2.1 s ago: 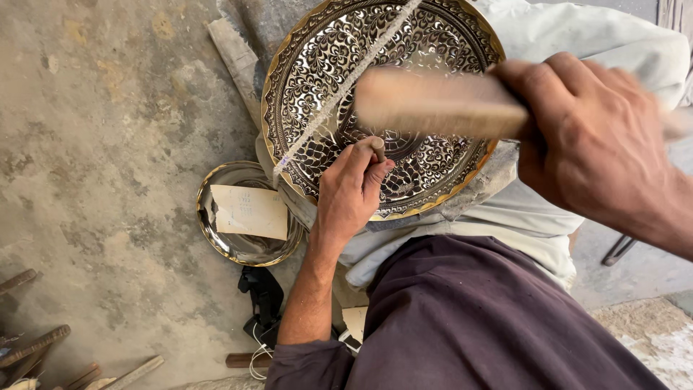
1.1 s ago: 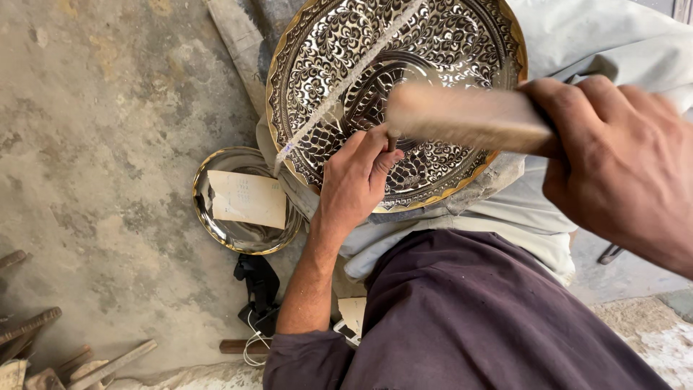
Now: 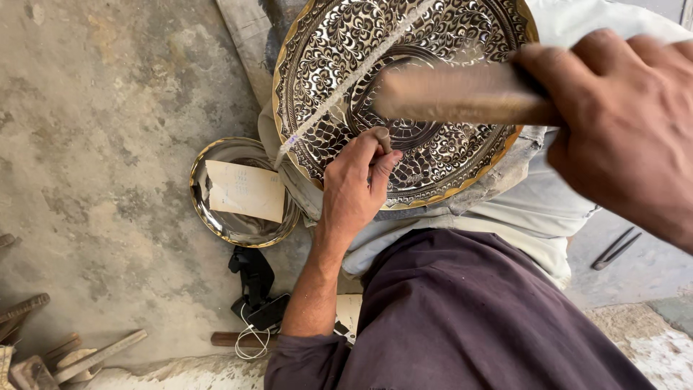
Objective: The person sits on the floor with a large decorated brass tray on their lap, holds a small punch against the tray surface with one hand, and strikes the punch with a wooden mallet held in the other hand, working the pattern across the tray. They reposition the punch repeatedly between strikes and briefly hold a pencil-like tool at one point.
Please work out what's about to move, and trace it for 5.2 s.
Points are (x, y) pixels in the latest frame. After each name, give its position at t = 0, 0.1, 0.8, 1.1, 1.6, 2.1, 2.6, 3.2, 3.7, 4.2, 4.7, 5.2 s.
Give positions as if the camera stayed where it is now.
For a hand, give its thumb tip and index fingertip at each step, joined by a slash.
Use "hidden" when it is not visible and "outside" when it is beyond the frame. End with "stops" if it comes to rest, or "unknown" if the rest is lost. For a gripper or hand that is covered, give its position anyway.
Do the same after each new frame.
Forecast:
wooden mallet stick: (541, 94) (529, 102) (535, 91) (540, 95) (547, 98) (553, 112) (536, 84) (533, 65) (466, 77) (483, 66) (475, 63) (490, 69)
small metal punch: (384, 142) (385, 141) (389, 139) (392, 139) (397, 141) (398, 148) (389, 133) (367, 145) (365, 144) (372, 145) (371, 138) (377, 140)
left hand: (398, 152)/(387, 135) (400, 150)/(388, 133) (403, 149)/(391, 133) (406, 148)/(395, 138) (409, 149)/(399, 142) (411, 154)/(401, 135) (400, 141)/(396, 116) (387, 151)/(373, 148) (385, 148)/(369, 140) (389, 144)/(375, 147) (390, 145)/(374, 138) (393, 142)/(376, 133)
right hand: (554, 115)/(528, 53) (541, 114)/(526, 46) (553, 104)/(525, 50) (554, 108)/(529, 54) (576, 116)/(550, 58) (587, 129)/(556, 70) (559, 86)/(531, 55) (548, 74)/(535, 33) (473, 92)/(450, 41) (498, 71)/(470, 33) (491, 74)/(472, 22) (509, 78)/(488, 37)

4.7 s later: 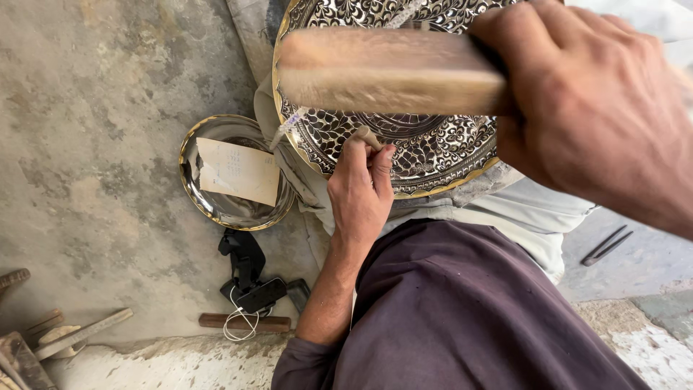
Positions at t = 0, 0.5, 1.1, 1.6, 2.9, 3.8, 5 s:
wooden mallet stick: (487, 76) (501, 82) (503, 85) (534, 87) (516, 113) (642, 196) (520, 81)
small metal punch: (371, 140) (377, 142) (376, 135) (378, 133) (288, 156) (328, 164) hidden
left hand: (391, 148)/(374, 140) (393, 145)/(377, 135) (393, 143)/(378, 143) (389, 141)/(378, 119) (311, 163)/(300, 161) (354, 172)/(336, 157) (398, 134)/(386, 127)
right hand: (502, 89)/(489, 34) (520, 93)/(503, 49) (525, 101)/(509, 50) (564, 97)/(542, 59) (455, 109)/(508, 76) (618, 180)/(655, 161) (503, 86)/(459, 22)

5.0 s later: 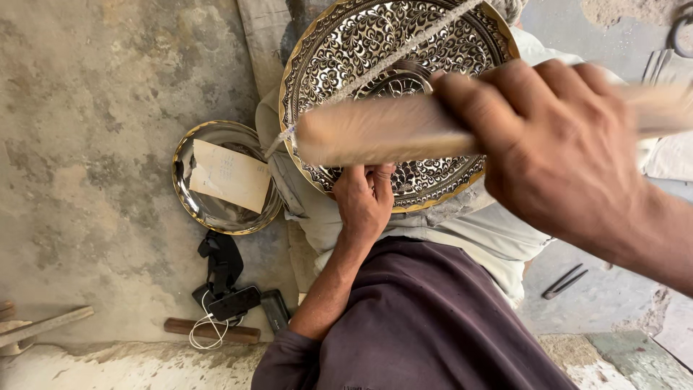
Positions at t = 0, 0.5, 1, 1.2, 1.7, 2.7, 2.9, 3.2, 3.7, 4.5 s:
wooden mallet stick: (493, 121) (516, 118) (474, 122) (492, 125) (518, 121) (473, 117) (493, 119) (481, 119) (506, 119) (494, 115)
small metal punch: hidden hidden (370, 160) hidden hidden (374, 165) (373, 165) (376, 165) (379, 161) (384, 164)
left hand: (389, 158)/(378, 151) (388, 160)/(378, 154) (389, 163)/(379, 164) (393, 165)/(380, 164) (390, 163)/(377, 158) (388, 167)/(378, 159) (389, 166)/(376, 160) (389, 167)/(380, 160) (394, 167)/(384, 166) (399, 169)/(387, 165)
right hand: (479, 124)/(447, 69) (481, 112)/(451, 77) (486, 119)/(462, 74) (479, 126)/(463, 88) (472, 124)/(460, 91) (469, 121)/(467, 99) (483, 121)/(472, 99) (464, 125)/(458, 97) (475, 114)/(473, 90) (491, 121)/(468, 85)

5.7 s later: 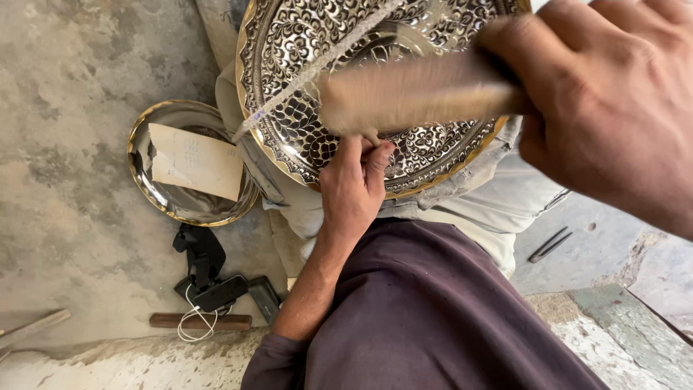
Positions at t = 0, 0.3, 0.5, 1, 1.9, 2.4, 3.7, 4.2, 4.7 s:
wooden mallet stick: (509, 81) (536, 102) (551, 70) (526, 69) (526, 79) (550, 76) (553, 99) (551, 105) (520, 132)
small metal punch: (372, 138) (390, 131) (388, 135) (387, 131) (391, 130) (394, 130) (405, 137) (406, 137) (406, 145)
left hand: (391, 145)/(377, 134) (399, 144)/(390, 127) (398, 149)/(391, 126) (400, 149)/(386, 135) (399, 148)/(393, 124) (398, 149)/(395, 125) (407, 160)/(403, 131) (407, 157)/(408, 131) (408, 160)/(413, 130)
right hand: (519, 95)/(498, 31) (543, 109)/(529, 64) (569, 89)/(544, 41) (536, 76)/(510, 27) (542, 102)/(515, 40) (544, 95)/(519, 35) (559, 113)/(536, 83) (541, 135)/(535, 85) (557, 151)/(537, 99)

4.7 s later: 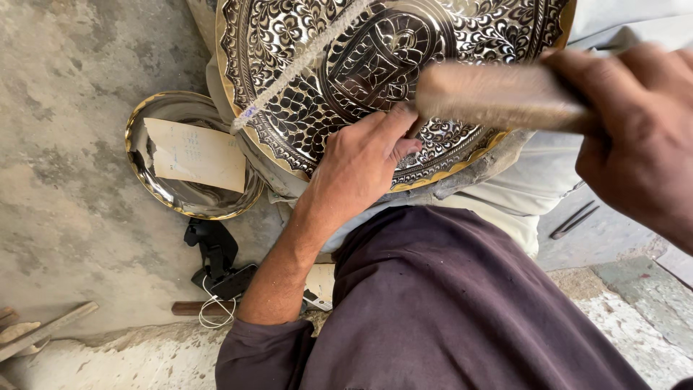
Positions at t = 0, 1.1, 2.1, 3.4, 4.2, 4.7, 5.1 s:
wooden mallet stick: (568, 101) (569, 110) (539, 184) (512, 214) (540, 178) (666, 69) (652, 67)
small metal punch: (416, 126) (415, 128) (254, 145) (256, 119) (317, 158) (368, 128) (441, 113)
white rope: (314, 50) (314, 50) (314, 50) (403, 33) (391, 43) stops
left hand: (419, 144)/(424, 106) (417, 146)/(419, 118) (267, 143)/(254, 127) (268, 107)/(245, 92) (344, 152)/(328, 153) (395, 129)/(376, 117) (438, 121)/(445, 101)
right hand: (613, 122)/(591, 53) (553, 144)/(575, 88) (533, 176)/(569, 140) (527, 1)/outside (524, 177)/(534, 146) (598, 114)/(628, 85) (616, 90)/(650, 29)

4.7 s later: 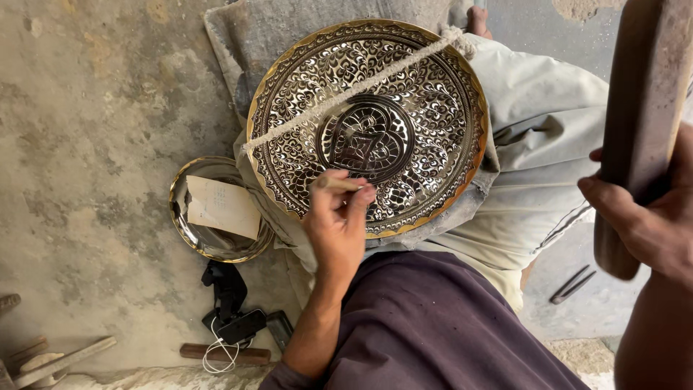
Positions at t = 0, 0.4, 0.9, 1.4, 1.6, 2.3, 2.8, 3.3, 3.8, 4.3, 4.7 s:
wooden mallet stick: (641, 135) (604, 129) (602, 185) (567, 206) (561, 213) (553, 221) (551, 221) (565, 201) (554, 177) (502, 155) (506, 162)
small metal punch: (340, 185) (417, 174) (439, 178) (438, 182) (435, 182) (434, 187) (434, 189) (429, 186) (375, 187) (399, 181) (399, 180)
left hand: (367, 187)/(348, 175) (415, 182)/(420, 162) (418, 189)/(432, 168) (412, 192)/(433, 173) (415, 194)/(430, 175) (411, 197)/(427, 179) (406, 195)/(430, 180) (403, 193)/(423, 178) (394, 189)/(387, 188) (407, 187)/(401, 179) (408, 186)/(403, 175)
right hand: (586, 182)/(616, 153) (592, 156)/(613, 96) (590, 200)/(610, 160) (545, 222)/(566, 186) (545, 223)/(555, 190) (540, 233)/(550, 194) (529, 237)/(554, 205) (529, 227)/(554, 196) (562, 187)/(565, 147) (504, 175)/(514, 116) (527, 147)/(505, 128)

